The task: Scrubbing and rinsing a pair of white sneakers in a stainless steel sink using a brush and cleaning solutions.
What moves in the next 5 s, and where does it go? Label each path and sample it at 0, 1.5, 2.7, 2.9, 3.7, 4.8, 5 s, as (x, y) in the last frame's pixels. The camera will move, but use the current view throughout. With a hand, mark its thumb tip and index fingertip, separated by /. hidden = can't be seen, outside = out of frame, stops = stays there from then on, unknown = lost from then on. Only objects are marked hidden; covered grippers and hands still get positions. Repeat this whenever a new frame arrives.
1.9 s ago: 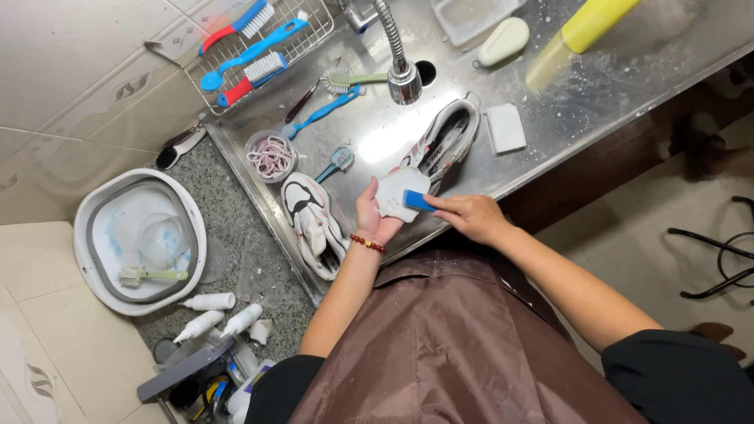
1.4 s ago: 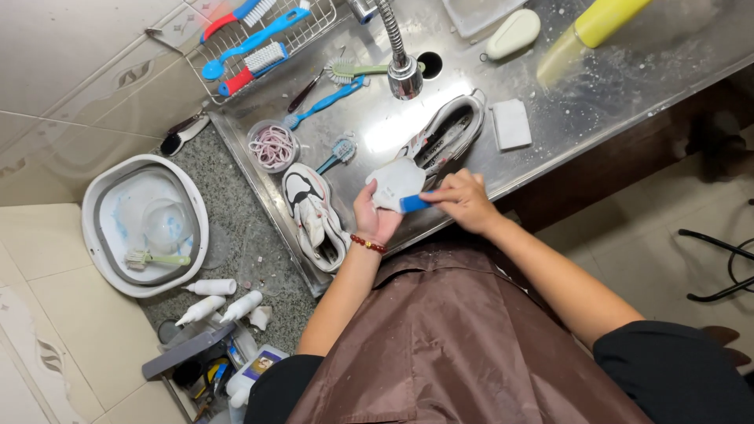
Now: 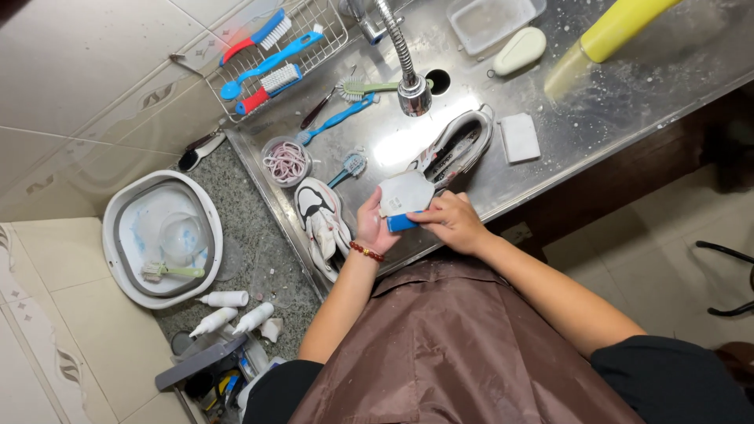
white sneaker with pink and black trim: (443, 158) (443, 166) (432, 167) (424, 165) (408, 168) (419, 170) (416, 168)
blue and red scrub brush: (409, 220) (421, 211) (424, 208) (423, 202) (390, 179) (393, 150) (397, 146)
left hand: (378, 186)/(407, 180) (381, 199)/(395, 202) (391, 193)/(397, 196) (397, 188)/(404, 194) (377, 186)/(382, 191) (393, 184)/(388, 168) (393, 182)/(386, 167)
right hand: (425, 230)/(409, 220) (432, 216)/(424, 207) (431, 221)/(430, 201) (430, 217)/(431, 196) (395, 194)/(397, 172) (405, 143)/(390, 138) (409, 137)/(393, 136)

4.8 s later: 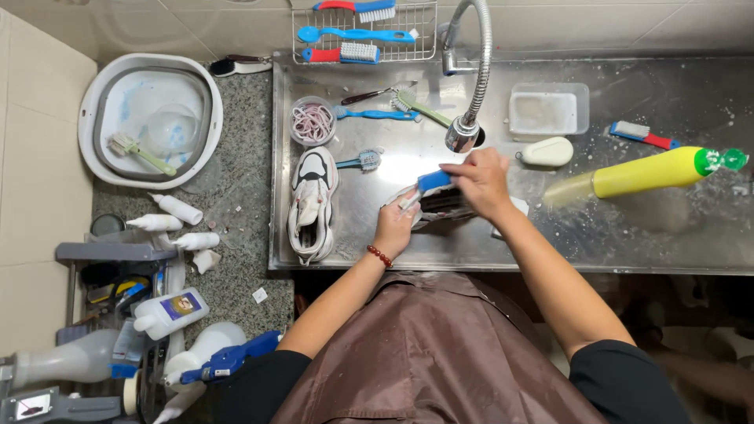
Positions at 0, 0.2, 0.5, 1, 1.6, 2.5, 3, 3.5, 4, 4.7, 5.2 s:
blue and red scrub brush: (441, 179) (445, 177) (443, 183) (420, 202) (435, 195) (457, 173) (419, 193) (425, 211) (428, 201) (427, 191) (426, 194)
left hand: (417, 206)/(419, 189) (420, 205)/(421, 188) (417, 204)/(419, 189) (420, 207)/(422, 194) (418, 209)/(419, 191) (414, 214)/(418, 195) (388, 185)/(419, 176) (383, 184)/(420, 173) (399, 188)/(407, 194) (401, 198)/(405, 197) (398, 197)/(400, 197)
right hand: (454, 179)/(444, 168) (460, 176)/(447, 167) (456, 182)/(444, 171) (437, 200)/(421, 190) (453, 194)/(440, 184) (467, 186)/(468, 173) (422, 209)/(426, 186) (429, 227)/(433, 206) (433, 214)/(436, 194) (432, 206)/(434, 187) (431, 208)/(433, 192)

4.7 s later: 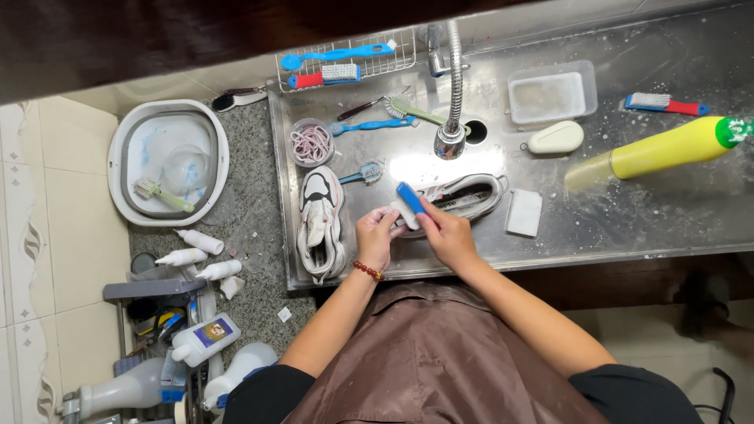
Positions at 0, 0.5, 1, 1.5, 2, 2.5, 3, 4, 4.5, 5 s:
white sneaker with pink and black trim: (448, 201) (447, 201) (458, 203) (459, 207) (466, 210) (461, 214) (450, 210) (443, 200) (463, 212) (464, 208)
blue and red scrub brush: (415, 203) (417, 204) (491, 213) (483, 220) (476, 193) (473, 204) (507, 204) (477, 217) (524, 186) (483, 208)
left hand: (394, 211)/(399, 209) (391, 211)/(393, 210) (461, 205)/(460, 192) (461, 191)/(459, 190) (464, 206)/(469, 170) (457, 209)/(455, 170) (424, 194)/(420, 188) (420, 189)/(416, 186) (451, 201)/(451, 198) (450, 212)/(464, 199)
right hand: (421, 216)/(421, 198) (423, 217)/(424, 201) (499, 223)/(493, 234) (480, 235)/(491, 211) (476, 210)/(482, 191) (475, 223)/(477, 203) (500, 217)/(510, 209) (450, 243)/(458, 235) (510, 204)/(527, 200) (481, 221)/(488, 198)

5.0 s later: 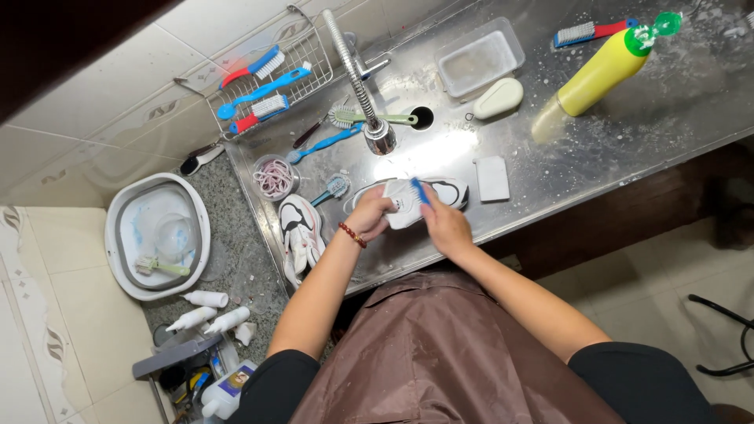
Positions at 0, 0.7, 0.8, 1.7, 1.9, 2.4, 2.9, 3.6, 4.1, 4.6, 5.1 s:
white sneaker with pink and black trim: (409, 199) (402, 199) (402, 199) (399, 204) (396, 202) (397, 199) (397, 202) (399, 204) (415, 206) (430, 189) (428, 188)
blue and red scrub brush: (422, 194) (388, 217) (406, 209) (402, 185) (388, 194) (395, 188) (384, 205) (395, 202) (457, 192) (470, 199) (511, 150)
left hand: (396, 206)/(407, 190) (379, 183)/(394, 186) (377, 182)/(397, 183) (352, 176)/(398, 184) (341, 176)/(390, 183) (391, 208)/(385, 186) (390, 207)/(390, 196) (381, 209)/(382, 194) (412, 209)/(403, 203) (423, 185)/(414, 181) (483, 216)/(471, 197)
right hand: (422, 207)/(425, 183) (389, 231)/(392, 208) (404, 222)/(406, 203) (407, 195)/(407, 181) (392, 203)/(391, 188) (397, 198)/(398, 178) (394, 214)/(385, 199) (403, 210)/(396, 196) (458, 202)/(458, 182) (481, 212)/(471, 194) (511, 162)/(511, 144)

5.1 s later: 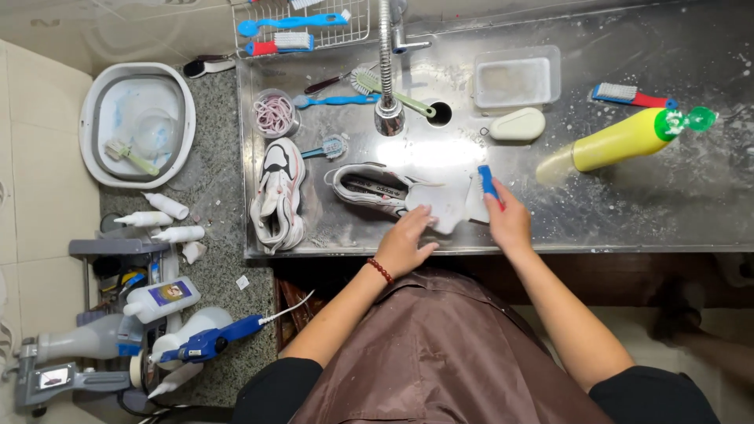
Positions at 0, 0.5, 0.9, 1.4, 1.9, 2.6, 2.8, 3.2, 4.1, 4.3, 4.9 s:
white sneaker with pink and black trim: (395, 193) (373, 198) (358, 206) (348, 196) (344, 198) (333, 200) (329, 200) (330, 199) (312, 203) (318, 193) (326, 208)
blue and red scrub brush: (490, 186) (459, 181) (422, 183) (495, 97) (485, 91) (378, 189) (346, 210) (332, 219) (340, 226) (327, 213) (331, 213)
left hand: (434, 240)/(430, 218) (355, 191)/(353, 189) (331, 198)/(335, 210) (336, 210)/(338, 213) (331, 214)/(325, 194) (332, 224)/(332, 202) (326, 222)/(325, 200) (299, 201)/(319, 199) (279, 205)/(305, 200) (284, 204)/(309, 200) (293, 212)/(317, 200)
right hand: (485, 198)/(493, 180) (465, 190)/(456, 194) (420, 197)/(426, 191) (491, 107)/(503, 91) (490, 100)/(489, 86) (384, 200)/(382, 182) (350, 221)/(348, 204) (336, 229)/(336, 215) (340, 234)/(340, 219) (332, 228)/(334, 214) (333, 224)/(333, 206)

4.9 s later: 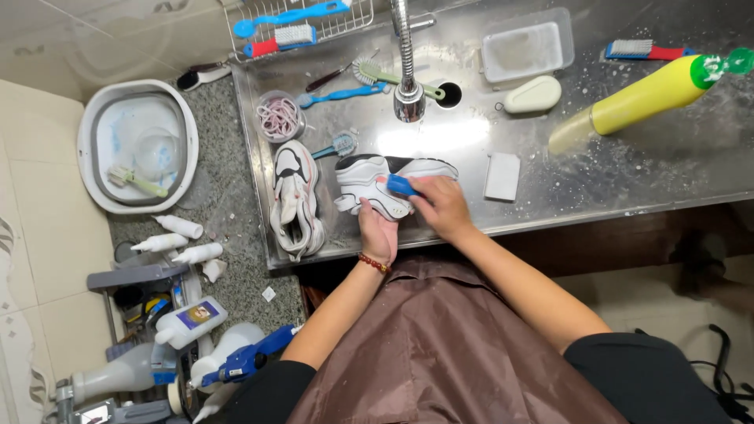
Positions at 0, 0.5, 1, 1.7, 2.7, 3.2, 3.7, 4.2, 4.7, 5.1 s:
white sneaker with pink and black trim: (394, 185) (400, 174) (396, 172) (390, 170) (388, 168) stops
blue and red scrub brush: (406, 187) (410, 182) (432, 195) (421, 164) (418, 186) (398, 175) (401, 173) (394, 171) (402, 160) (410, 186)
left hand: (360, 195)/(380, 178) (372, 192)/(392, 180) (372, 180)/(385, 171) (379, 186)/(389, 177) (370, 181)/(379, 173) (381, 179)/(388, 197) (382, 182)/(396, 187) (381, 179)/(394, 188) (373, 175)/(384, 176) (375, 176)/(388, 181)
right hand: (410, 199)/(408, 180) (421, 197)/(423, 183) (429, 201)/(435, 185) (419, 186)/(425, 176) (412, 202)/(416, 186) (404, 186)/(405, 169) (414, 184)/(415, 170) (407, 188)/(407, 168) (408, 180)/(409, 161) (412, 194)/(413, 175)

